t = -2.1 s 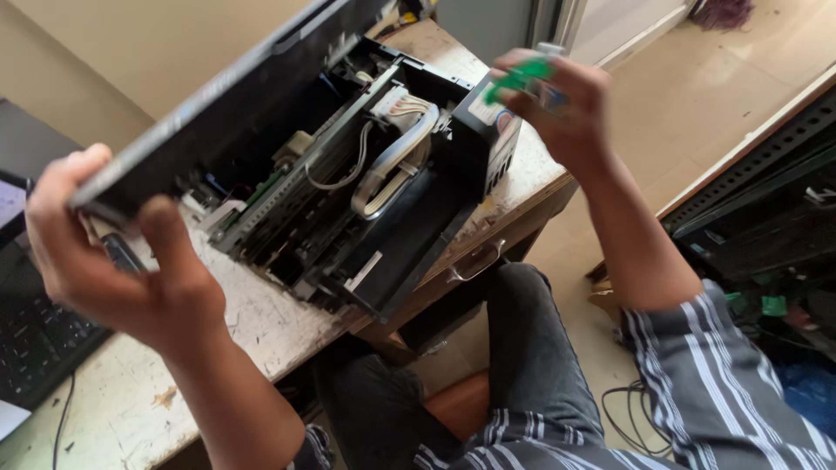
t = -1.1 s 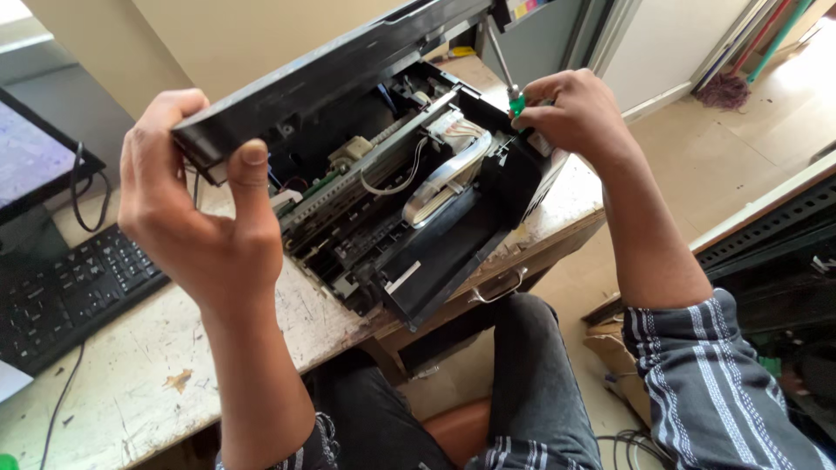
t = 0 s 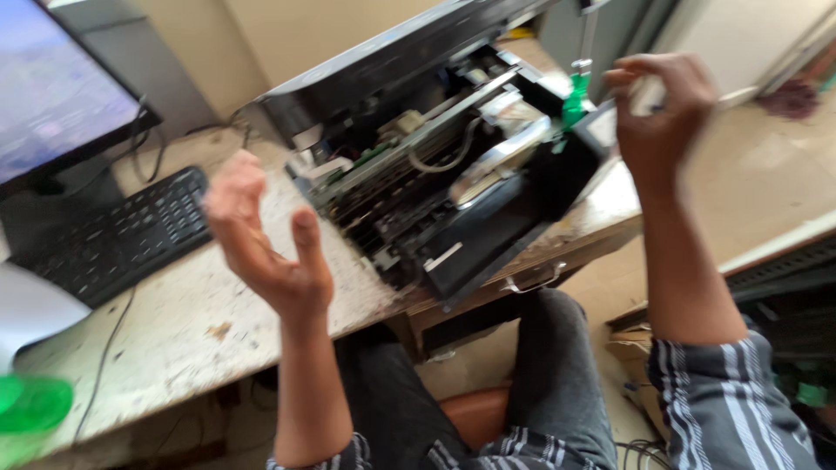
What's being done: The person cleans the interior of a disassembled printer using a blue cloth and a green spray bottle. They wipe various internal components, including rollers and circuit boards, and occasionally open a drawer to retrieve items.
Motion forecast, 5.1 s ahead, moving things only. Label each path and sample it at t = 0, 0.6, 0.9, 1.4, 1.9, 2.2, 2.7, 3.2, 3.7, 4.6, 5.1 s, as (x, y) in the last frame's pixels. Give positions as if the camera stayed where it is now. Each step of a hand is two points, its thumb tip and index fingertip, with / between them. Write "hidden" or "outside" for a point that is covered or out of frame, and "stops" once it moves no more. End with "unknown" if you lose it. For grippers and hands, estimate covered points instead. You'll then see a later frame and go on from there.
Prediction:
blue checked cloth: hidden (432, 181) (416, 176) (404, 183) (406, 199) (427, 176) (397, 191) (400, 135) (405, 139) (405, 140) hidden
left hand: (308, 209)/(267, 177) (362, 259)/(343, 252) (358, 257)/(347, 255) (383, 200)/(374, 189) (384, 200)/(370, 171) (378, 210)/(373, 201) (371, 237)/(365, 234) (373, 245)/(361, 238) (358, 243)/(352, 236) (353, 204)/(347, 181) (352, 205)/(351, 184)
right hand: (614, 73)/(619, 69) (430, 183)/(431, 162) (398, 185)/(412, 161) (405, 201)/(393, 157) (422, 187)/(423, 188) (455, 173)/(455, 157) (406, 175)/(405, 190) (404, 164)/(412, 169) (393, 163)/(406, 158) (409, 171)/(396, 156) (409, 165)/(422, 158)

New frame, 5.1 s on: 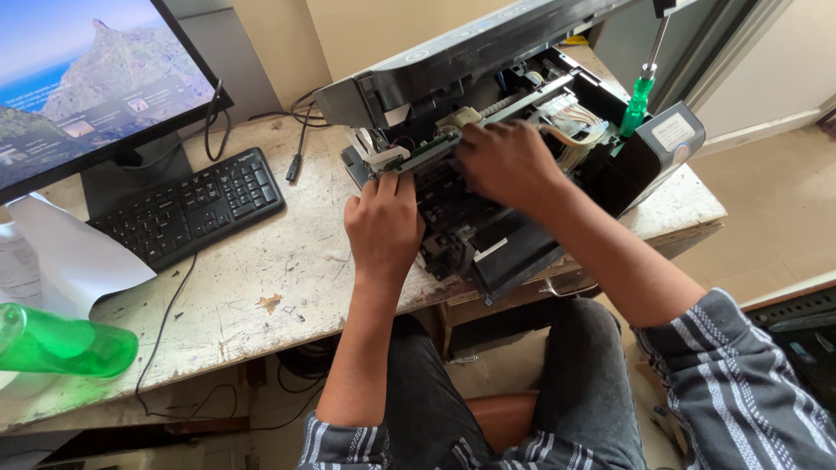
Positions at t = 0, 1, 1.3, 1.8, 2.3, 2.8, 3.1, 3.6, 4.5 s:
blue checked cloth: hidden hidden (450, 184) hidden hidden hidden (429, 161) (464, 181) (504, 140)
left hand: (404, 196)/(404, 176) (396, 238)/(395, 243) (395, 240)/(394, 246) (391, 240)/(391, 248) stops
right hand: (459, 163)/(471, 158) (408, 185)/(419, 186) (454, 167)/(465, 162) (521, 128)/(527, 123) (524, 134)/(525, 133) (484, 159)/(486, 154) (448, 185)/(439, 183) (475, 172)/(474, 169) (515, 147)/(508, 143)

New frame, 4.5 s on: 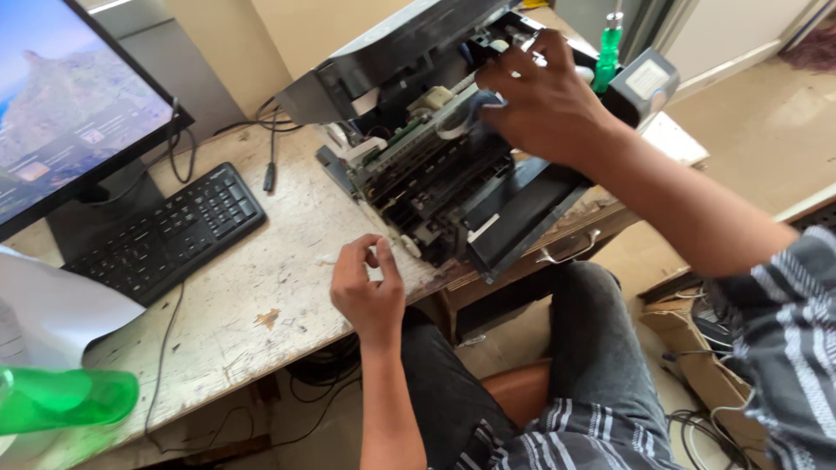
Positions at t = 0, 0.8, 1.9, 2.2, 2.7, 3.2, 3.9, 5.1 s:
blue checked cloth: (483, 117) (581, 220) (569, 226) (560, 240) (549, 240) (557, 241) (552, 76) (465, 140)
print head carriage with white ink tubes: (538, 80) (538, 80) (537, 81) (534, 77) (463, 142) (412, 180) (417, 164) (413, 166)
left hand: (380, 237)/(380, 242) (415, 206)/(414, 212) (575, 85)/(573, 73) (568, 78)/(575, 64) (505, 127)/(505, 125) (457, 160)/(454, 158) (454, 131)/(446, 138) (444, 135)/(446, 139)
right hand: (496, 123)/(488, 120) (598, 194)/(588, 201) (591, 224)/(583, 208) (586, 230)/(576, 223) (574, 234)/(565, 227) (570, 227)/(583, 221) (534, 137)/(549, 88) (469, 135)/(471, 108)

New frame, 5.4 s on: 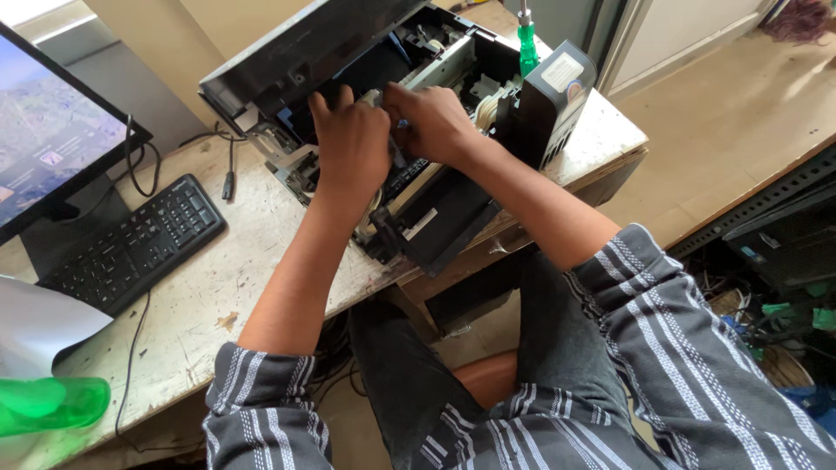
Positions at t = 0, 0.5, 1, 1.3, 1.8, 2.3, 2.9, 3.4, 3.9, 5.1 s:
blue checked cloth: (396, 137) (396, 112) (396, 87) (458, 38) (411, 85) (444, 128) (470, 162) (445, 179) (455, 215) (488, 230)
green spray bottle: (44, 405) (44, 405) (44, 405) (44, 405) (44, 405) (44, 405) (23, 401) (49, 376) (406, 284) (471, 262)
print head carriage with white ink tubes: (350, 163) (346, 164) (343, 163) (347, 163) (346, 162) (347, 173) (347, 184) stops
left hand: (373, 130)/(376, 135) (381, 144)/(373, 137) (364, 134)/(367, 139) (376, 139)/(371, 133) (368, 131)/(373, 134) (379, 135)/(372, 137) (78, 374)/outside (95, 358)/(9, 382) (413, 315)/(387, 236) (454, 301)/(435, 255)
right hand: (401, 126)/(393, 104) (435, 61)/(433, 50) (411, 100)/(402, 79) (450, 54)/(445, 54) (420, 94)/(416, 78) (447, 143)/(449, 121) (557, 156)/(492, 156) (469, 192)/(462, 164) (485, 229)/(470, 235) (505, 246)/(489, 254)

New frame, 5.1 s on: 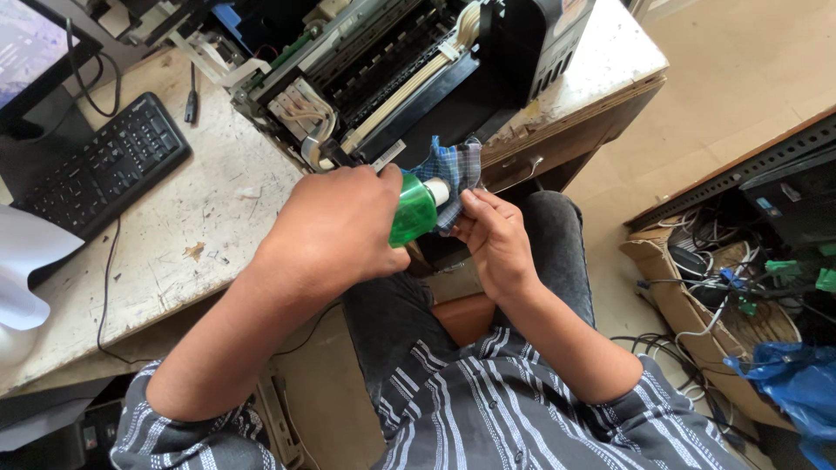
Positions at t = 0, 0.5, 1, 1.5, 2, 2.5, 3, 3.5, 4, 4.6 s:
blue checked cloth: (452, 174) (452, 174) (443, 176) (446, 159) (444, 82) (419, 17) (420, 0) outside outside outside
green spray bottle: (408, 211) (413, 208) (388, 221) (177, 271) (31, 280) (45, 260) (5, 280) (24, 297) (2, 296) (2, 296)
print head carriage with white ink tubes: (300, 111) (300, 111) (300, 111) (300, 111) (300, 111) (300, 111) (300, 111) (300, 111) (300, 111) (315, 88)
left hand: (396, 254)/(378, 200) (400, 251)/(382, 199) (391, 257)/(380, 188) (210, 268)/(151, 235) (43, 275)/outside (86, 260)/(9, 280) (70, 279)/outside (68, 290)/(2, 314) (277, 107)/(266, 107) (335, 47)/(338, 61)
right hand: (470, 193)/(451, 201) (478, 190)/(456, 194) (476, 190)/(453, 195) (484, 166)/(459, 162) (477, 98)/(453, 93) (454, 33)/(431, 31) (457, 11)/(437, 8) outside/(421, 2) outside (407, 17)/(404, 7)

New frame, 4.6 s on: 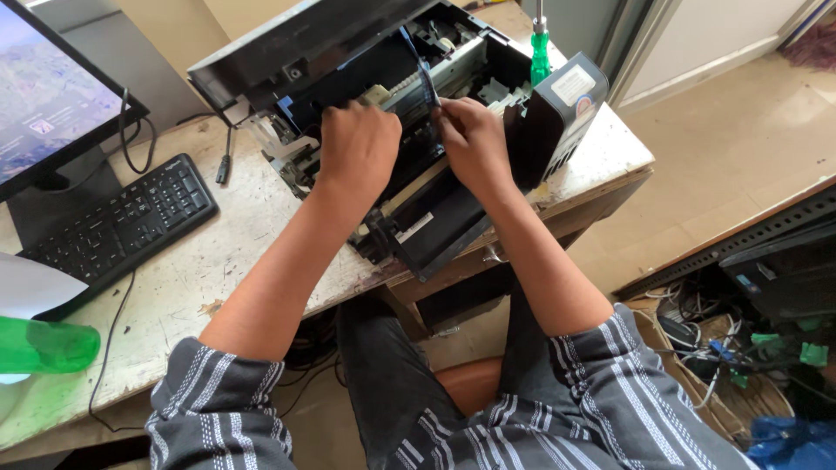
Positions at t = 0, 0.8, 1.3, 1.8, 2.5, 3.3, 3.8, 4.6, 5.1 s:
blue checked cloth: (428, 89) (399, 113) (400, 110) (408, 120) (420, 95) (403, 115) (399, 124) (405, 128) (401, 133)
right hand: (439, 112)/(436, 104) (410, 134)/(401, 125) (417, 121)/(418, 128) (412, 127)/(401, 125) (434, 97)/(438, 97) (413, 119)/(415, 127) (418, 117)/(422, 133) (418, 112)/(400, 120) (409, 131)/(396, 134)

